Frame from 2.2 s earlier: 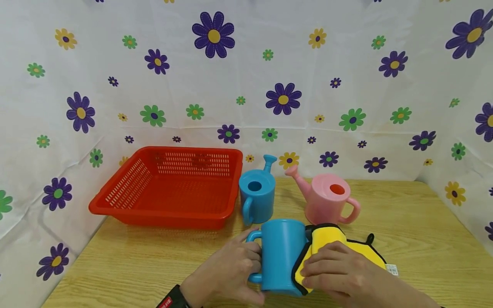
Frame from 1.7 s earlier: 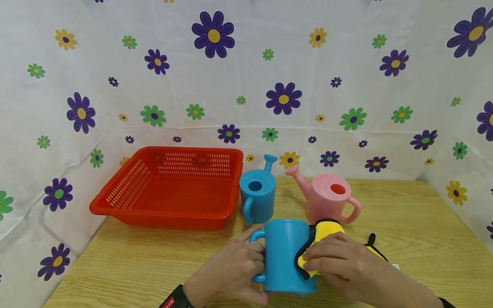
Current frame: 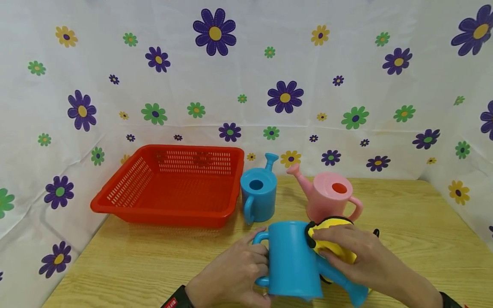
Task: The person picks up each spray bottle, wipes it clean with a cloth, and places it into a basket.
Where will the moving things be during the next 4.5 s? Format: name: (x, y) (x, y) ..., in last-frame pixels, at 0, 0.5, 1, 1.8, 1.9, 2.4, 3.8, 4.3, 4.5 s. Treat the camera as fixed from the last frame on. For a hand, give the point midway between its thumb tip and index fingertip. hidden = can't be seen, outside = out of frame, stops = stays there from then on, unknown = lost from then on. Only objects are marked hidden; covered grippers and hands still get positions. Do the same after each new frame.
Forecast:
blue plastic watering can: (293, 259) (289, 255) (286, 257) (286, 257) (286, 257) (280, 255) (289, 267) (245, 224) (212, 204)
yellow and dark gray cloth: (334, 242) (331, 240) (336, 249) (335, 239) (335, 241) (341, 247) (341, 247) (344, 265) (344, 264)
left hand: (261, 282) (258, 278) (253, 279) (253, 280) (253, 279) (246, 277) (261, 290) (225, 254) (201, 238)
right hand: (306, 243) (303, 264) (303, 284) (304, 266) (306, 269) (313, 280) (311, 277) (343, 255) (348, 266)

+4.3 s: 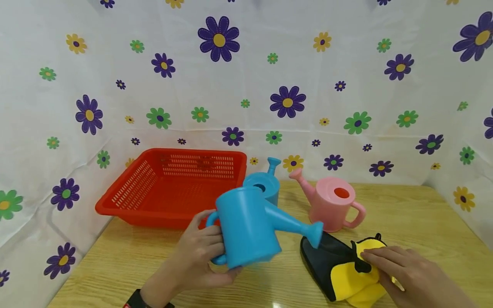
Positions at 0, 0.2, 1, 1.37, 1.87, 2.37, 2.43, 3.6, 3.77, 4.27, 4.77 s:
blue plastic watering can: (247, 227) (214, 207) (159, 181) (154, 172) (152, 173) (153, 178) (153, 178) (154, 186) stops
blue plastic watering can: (263, 188) (263, 188) (263, 188) (263, 188) (263, 188) (263, 188) (263, 188) (263, 188) (263, 188) (263, 188) (259, 244)
yellow and dark gray cloth: (347, 269) (347, 269) (345, 267) (345, 267) (345, 267) (345, 267) (345, 267) (374, 254) (370, 249) (352, 261) (350, 264)
left hand: (227, 257) (203, 241) (160, 209) (147, 195) (148, 183) (151, 184) (150, 185) (228, 248) (247, 244) (256, 230) (237, 229)
right hand: (345, 260) (351, 271) (343, 274) (343, 274) (343, 274) (343, 274) (343, 273) (380, 232) (357, 244) (321, 280) (321, 235)

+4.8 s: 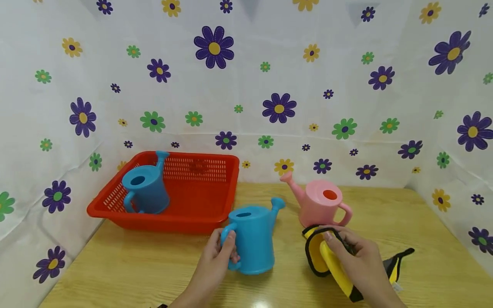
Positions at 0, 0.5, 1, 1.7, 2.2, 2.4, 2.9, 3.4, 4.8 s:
blue plastic watering can: (252, 240) (274, 254) (278, 260) (277, 260) (275, 236) (274, 237) (276, 238) (279, 243) (275, 244)
yellow and dark gray cloth: (337, 261) (310, 276) (312, 284) (307, 287) (317, 257) (315, 257) (317, 257) (302, 287) (300, 287)
left hand: (230, 230) (248, 230) (255, 232) (255, 233) (242, 221) (241, 220) (241, 222) (246, 227) (243, 227)
right hand: (310, 234) (276, 243) (270, 235) (265, 246) (255, 279) (254, 282) (255, 282) (262, 257) (267, 252)

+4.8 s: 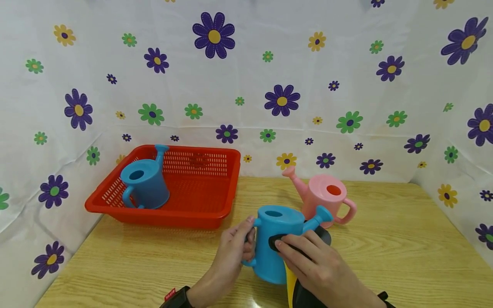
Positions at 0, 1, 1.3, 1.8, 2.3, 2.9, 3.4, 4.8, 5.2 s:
blue plastic watering can: (277, 241) (264, 224) (266, 224) (273, 235) (271, 230) (267, 232) (268, 236) (271, 249) (269, 247)
yellow and dark gray cloth: (303, 287) (330, 223) (321, 242) (314, 254) (327, 243) (324, 246) (326, 245) (329, 247) (331, 244)
left hand: (245, 224) (228, 210) (232, 211) (240, 217) (235, 214) (230, 215) (231, 218) (235, 226) (234, 225)
right hand: (269, 250) (329, 195) (269, 238) (269, 221) (260, 261) (259, 280) (260, 275) (275, 241) (271, 248)

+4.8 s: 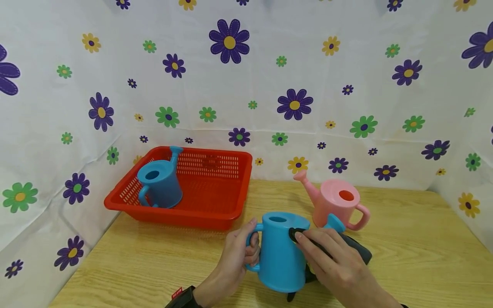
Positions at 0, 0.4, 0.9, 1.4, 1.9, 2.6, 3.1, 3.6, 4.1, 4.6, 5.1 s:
blue plastic watering can: (283, 252) (280, 250) (276, 239) (274, 238) (276, 240) (281, 250) (282, 253) (279, 250) (272, 238) (270, 236) (277, 246)
left hand: (247, 227) (246, 226) (237, 220) (235, 219) (237, 222) (243, 227) (244, 229) (241, 227) (232, 217) (230, 217) (236, 227)
right hand: (288, 243) (283, 250) (276, 268) (276, 290) (278, 286) (288, 249) (289, 246) (285, 255) (280, 272) (277, 282) (286, 261)

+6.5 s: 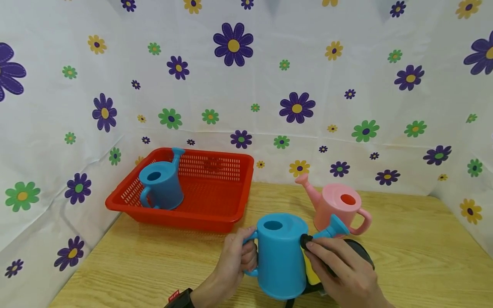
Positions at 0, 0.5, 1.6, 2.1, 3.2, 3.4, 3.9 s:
blue plastic watering can: (281, 255) (276, 243) (287, 229) (285, 232) (287, 217) (284, 215) (281, 214)
yellow and dark gray cloth: (326, 268) (338, 258) (326, 262) (329, 259) (320, 261) (317, 261) (316, 264)
left hand: (241, 235) (234, 226) (249, 217) (247, 217) stops
right hand: (295, 250) (290, 257) (310, 212) (321, 205) (310, 217) (305, 221) (292, 236)

